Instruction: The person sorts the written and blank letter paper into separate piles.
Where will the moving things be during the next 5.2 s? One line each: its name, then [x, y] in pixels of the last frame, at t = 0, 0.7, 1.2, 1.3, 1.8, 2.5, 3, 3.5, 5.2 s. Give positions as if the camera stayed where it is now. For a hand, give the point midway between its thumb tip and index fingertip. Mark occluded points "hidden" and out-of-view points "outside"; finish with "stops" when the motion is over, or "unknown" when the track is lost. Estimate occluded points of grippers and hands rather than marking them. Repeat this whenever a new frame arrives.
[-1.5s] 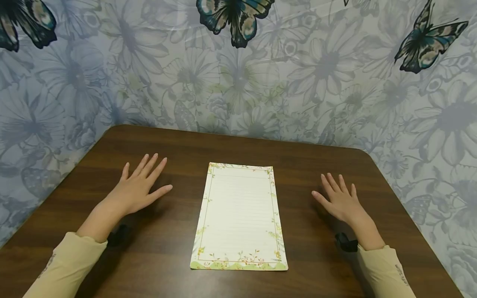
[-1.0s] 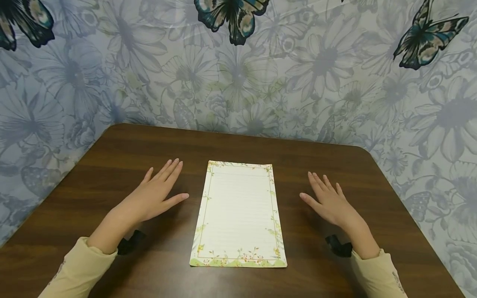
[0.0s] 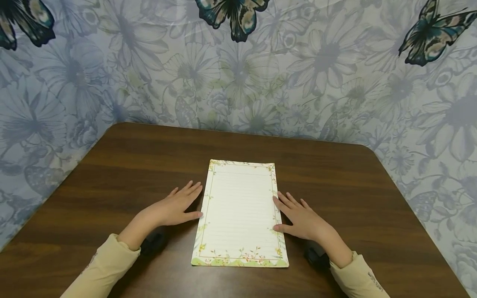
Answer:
blank floral-bordered letter paper: [241, 209] [241, 209] [241, 209] [241, 207] [241, 207] [243, 199] [227, 185] [174, 179] [157, 195]
left hand: [197, 200] [206, 203] [207, 202] [207, 202] [203, 191] [201, 188] [182, 174] [128, 167] unknown

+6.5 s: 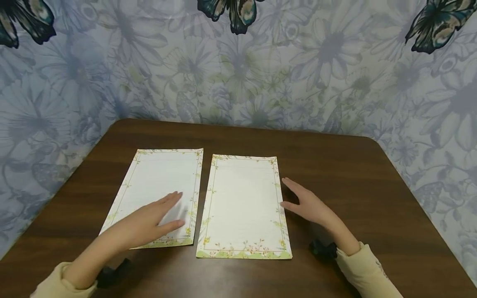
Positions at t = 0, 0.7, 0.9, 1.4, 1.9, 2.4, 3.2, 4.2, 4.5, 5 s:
blank floral-bordered letter paper: [244, 203] [244, 203] [244, 203] [244, 203] [244, 203] [244, 203] [244, 201] [245, 200] [249, 193] [206, 170]
left hand: [176, 209] [209, 212] [210, 211] [211, 207] [213, 200] [212, 200] [204, 196] [210, 192] [207, 186] [160, 167]
right hand: [276, 191] [273, 203] stops

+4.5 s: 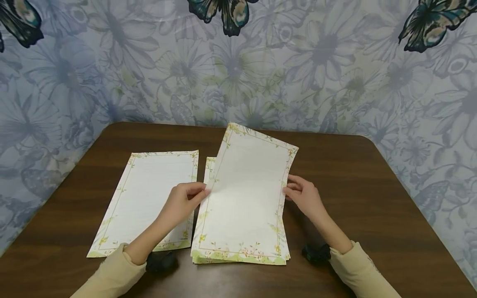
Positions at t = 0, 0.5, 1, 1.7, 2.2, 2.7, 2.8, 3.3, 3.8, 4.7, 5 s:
blank floral-bordered letter paper: [246, 196] [202, 175] [146, 189] [150, 199] stops
floral-bordered letter paper with writing: [210, 168] [210, 168] [210, 168] [210, 168] [210, 168] [210, 168] [210, 168] [210, 168] [210, 168] [240, 205] [240, 205]
left hand: [203, 192] [155, 174] [97, 187] [105, 197] [108, 196] unknown
right hand: [277, 183] [242, 165] [186, 170] [187, 181] [191, 182] [242, 171] [255, 176] [267, 199] unknown

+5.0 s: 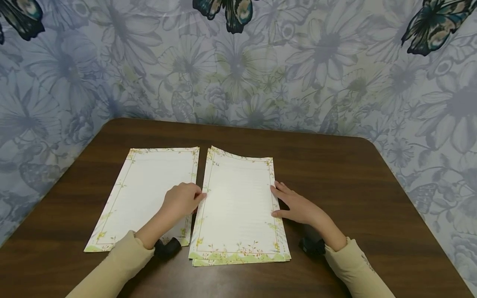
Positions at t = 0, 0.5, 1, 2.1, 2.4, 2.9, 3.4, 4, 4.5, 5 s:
floral-bordered letter paper with writing: [239, 204] [240, 202] [248, 192] [323, 198] [325, 200] stops
left hand: [197, 201] [202, 194] [203, 189] [283, 194] [284, 197] [282, 200] [256, 173] [190, 183] [192, 188] [198, 191]
right hand: [266, 200] [267, 198] [278, 186] [347, 186] [347, 188] [349, 194] [336, 178] [268, 194] [264, 207] [264, 207]

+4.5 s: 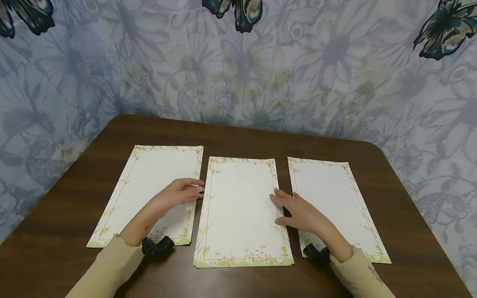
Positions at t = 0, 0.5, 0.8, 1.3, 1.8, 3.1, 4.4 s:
left hand: [196, 187] [202, 190] [203, 198] [204, 199] [204, 186] [201, 183] [198, 189]

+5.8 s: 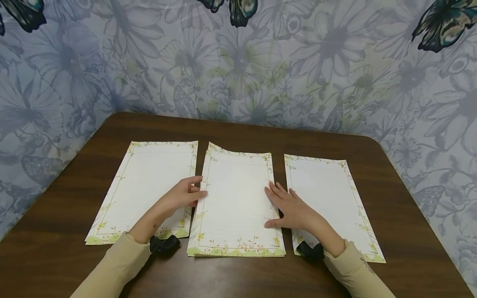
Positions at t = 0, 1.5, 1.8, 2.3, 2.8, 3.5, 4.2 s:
floral-bordered letter paper with writing: [238, 199] [283, 180] [312, 185] [330, 198] [328, 203] [323, 203] [323, 205]
left hand: [199, 183] [236, 175] [265, 179] [285, 193] [286, 198] [280, 198] [210, 166]

